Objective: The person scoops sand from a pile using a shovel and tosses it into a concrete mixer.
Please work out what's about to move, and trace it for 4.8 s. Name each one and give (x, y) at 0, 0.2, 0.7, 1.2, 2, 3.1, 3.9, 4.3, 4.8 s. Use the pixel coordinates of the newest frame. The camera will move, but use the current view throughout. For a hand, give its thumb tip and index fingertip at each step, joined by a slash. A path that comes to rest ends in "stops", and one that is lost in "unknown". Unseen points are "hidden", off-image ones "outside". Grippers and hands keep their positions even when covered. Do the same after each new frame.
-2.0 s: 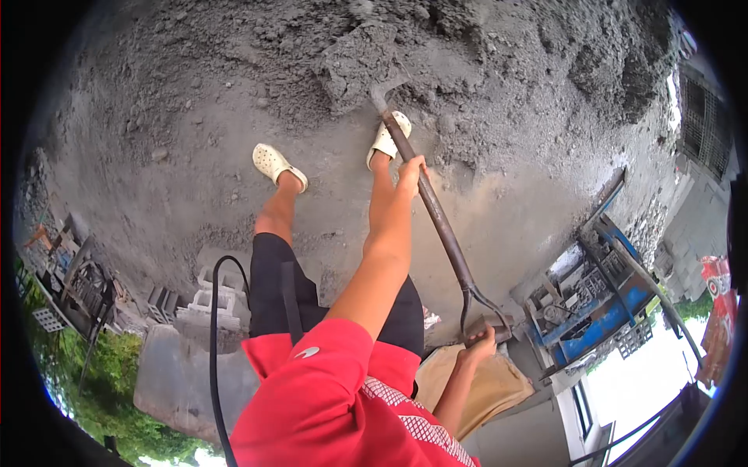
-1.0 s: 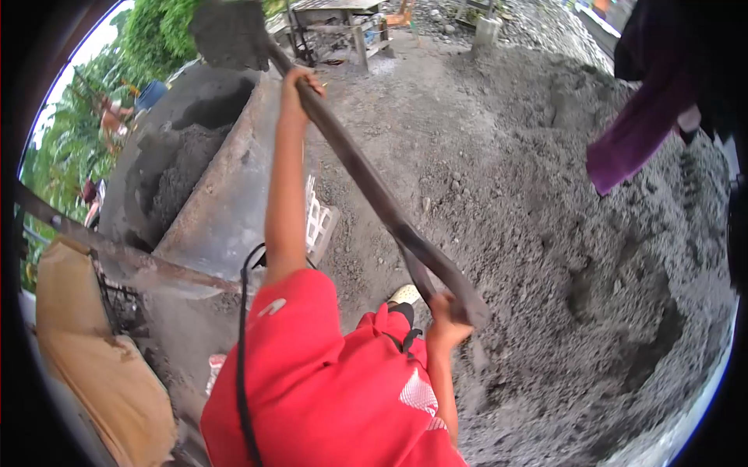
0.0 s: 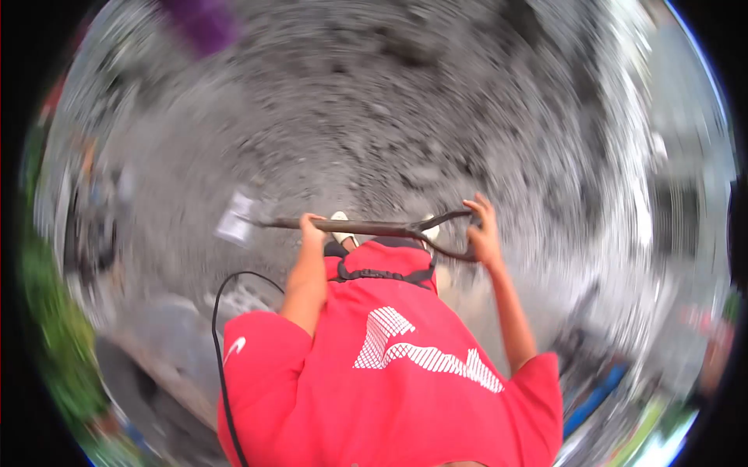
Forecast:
metal shovel with D-handle: (345, 226) (447, 242) (544, 186) (490, 81) (472, 81) (474, 230) (445, 262) (333, 176) (144, 324)
left hand: (310, 212)/(311, 216) (416, 212)/(414, 215) (526, 144)/(522, 150) (457, 56)/(461, 47) (434, 92)/(436, 89) (474, 216)/(471, 219) (450, 258)/(447, 260) (350, 178)/(349, 183) (105, 323)/(110, 323)
right hand: (472, 234)/(470, 204) (541, 310)/(538, 302) (556, 296)/(567, 292) (462, 90)/(466, 84) (433, 108)/(436, 109) (478, 324)/(478, 319) (474, 357)/(473, 360) (463, 269)/(464, 271) (243, 296)/(243, 289)

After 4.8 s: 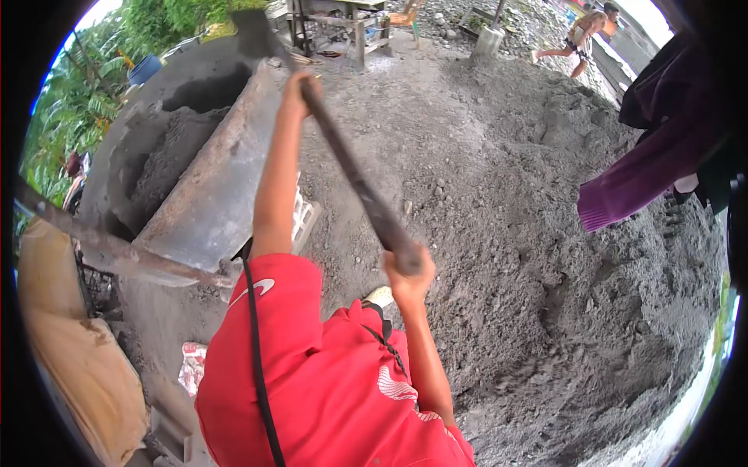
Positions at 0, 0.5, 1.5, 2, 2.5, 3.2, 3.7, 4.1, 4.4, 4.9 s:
metal shovel with D-handle: (331, 134) (390, 211) (459, 390) (428, 377) (423, 376) (411, 366) (409, 375) (399, 372) (393, 371) (403, 366)
left hand: (309, 71)/(309, 78) (360, 149)/(354, 160) (454, 344)/(452, 347) (443, 344)/(441, 346) (436, 348)/(433, 348) (432, 339)/(428, 340) (428, 336)/(424, 337) (412, 341)/(408, 341) (414, 345)/(410, 345) (429, 348)/(426, 346)
right hand: (391, 260)/(399, 260) (442, 297)/(444, 297) outside outside unknown

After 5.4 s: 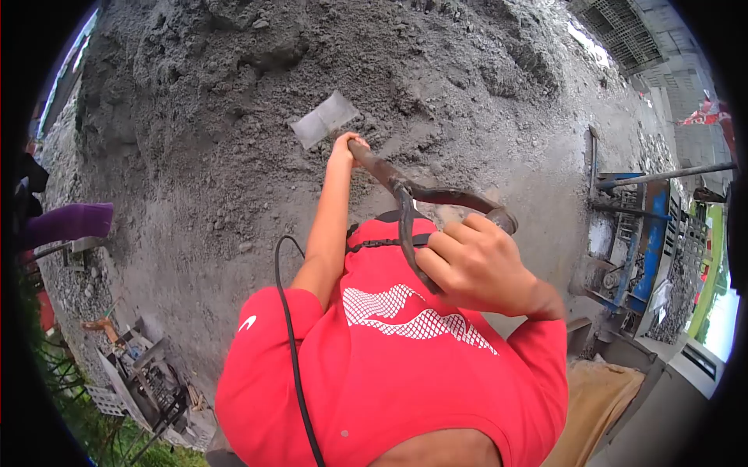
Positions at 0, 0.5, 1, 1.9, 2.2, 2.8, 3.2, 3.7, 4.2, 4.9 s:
metal shovel with D-handle: (380, 169) (351, 62) (331, 64) (387, 65) (410, 83) (377, 97) (353, 103) (339, 56) (346, 78) (347, 108)
left hand: (356, 132)/(352, 138) (300, 73)/(310, 74) (309, 69)/(304, 65) (383, 108)/(378, 99) (396, 138)/(390, 133) (348, 124)/(338, 117) (321, 120)/(315, 111) (307, 79)/(302, 70) (319, 105)/(315, 99) (325, 151)/(318, 150)
right hand: (439, 267)/(443, 264) (323, 80)/(327, 74) (341, 92)/(346, 87) (394, 124)/(398, 123) (413, 155)/(416, 151) (373, 148)/(377, 142) (338, 149)/(344, 143) (322, 102)/(326, 97) (330, 126)/(335, 124) (328, 171)/(334, 167)

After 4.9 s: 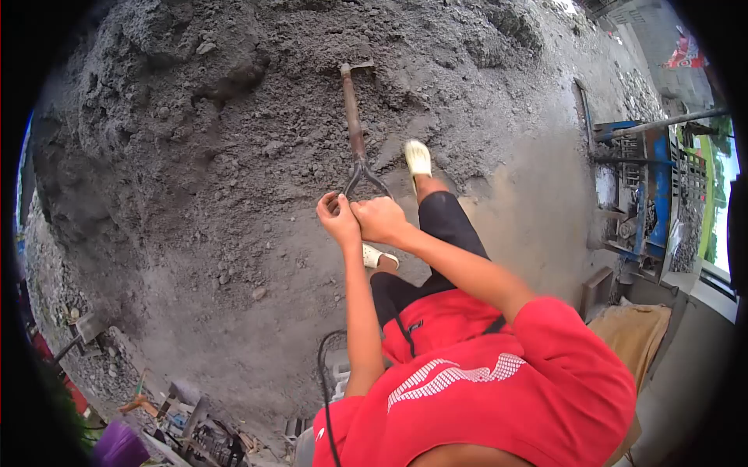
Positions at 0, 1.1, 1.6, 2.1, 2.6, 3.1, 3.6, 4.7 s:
metal shovel with D-handle: (355, 134) (474, 183) (472, 197) (432, 217) (313, 405) outside (368, 335) (458, 116)
left hand: (341, 195)/(331, 195) (454, 166)/(455, 172) (463, 184)/(464, 187) (436, 208)/(437, 212) (286, 415)/(294, 414) outside (327, 354)/(334, 356) (402, 151)/(414, 141)
right hand: (355, 223)/(360, 215) (549, 255)/(546, 251) (546, 245)/(548, 246) (537, 236)/(537, 238) (386, 268)/(386, 269) (411, 441)/(409, 443) (431, 253)/(422, 230) (464, 153)/(473, 161)

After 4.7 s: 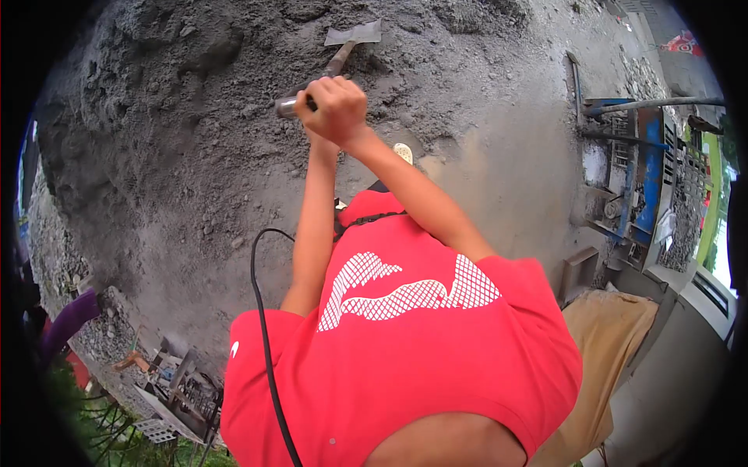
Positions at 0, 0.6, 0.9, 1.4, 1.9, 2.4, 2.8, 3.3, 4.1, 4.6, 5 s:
metal shovel with D-handle: (334, 68) (325, 103) (345, 121) (355, 131) (345, 124) (345, 140) (343, 137) (326, 129) (321, 97) (308, 79) (315, 123)
left hand: (305, 102)/(320, 94) (258, 155)/(269, 145) (251, 168)/(250, 166) (298, 149)/(285, 142) (312, 146)/(307, 140) (314, 167)/(306, 158) (309, 161)/(301, 153) (304, 157)/(299, 153) (298, 133)/(293, 134) (277, 98)/(271, 95) (289, 134)/(285, 132)
right hand: (306, 94)/(317, 99) (291, 173)/(305, 147) (319, 191)/(333, 164) (334, 193)/(346, 174) (335, 190)/(344, 173) (334, 209)/(341, 187) (332, 203)/(338, 182) (323, 195)/(334, 176) (311, 163)/(322, 147) (289, 131)/(303, 115) (321, 169)/(326, 160)

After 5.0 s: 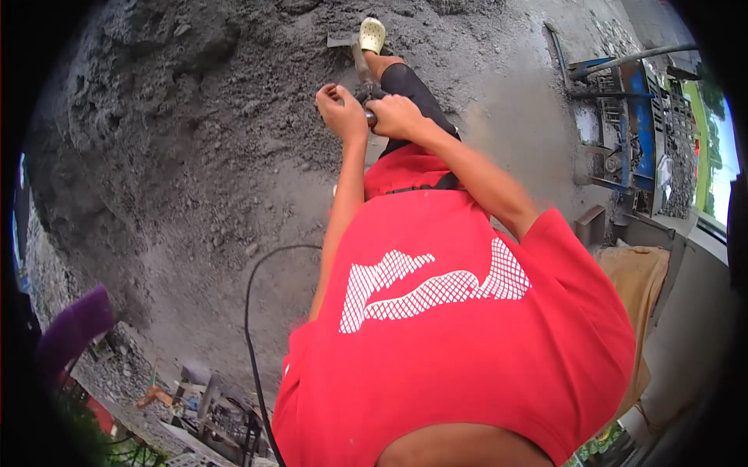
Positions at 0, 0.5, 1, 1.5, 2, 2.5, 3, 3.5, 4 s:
metal shovel with D-handle: (363, 77) (346, 43) (356, 57) (353, 77) (397, 86) (467, 93) (481, 130) (484, 124) (461, 137)
left hand: (338, 89)/(332, 88) (314, 67)/(312, 61) (329, 85)/(325, 82) (350, 113)/(334, 105) (426, 145)/(406, 142) (449, 112)/(445, 120) (475, 133)/(475, 137) (466, 115)/(471, 119) (455, 129)/(455, 133)
right hand: (372, 124)/(375, 116) (345, 94)/(343, 86) (357, 115)/(353, 112) (357, 143)/(361, 135) (436, 163)/(434, 158) (527, 165)/(526, 161) (551, 187)/(547, 169) (551, 162)/(551, 165) (545, 180)/(546, 182)

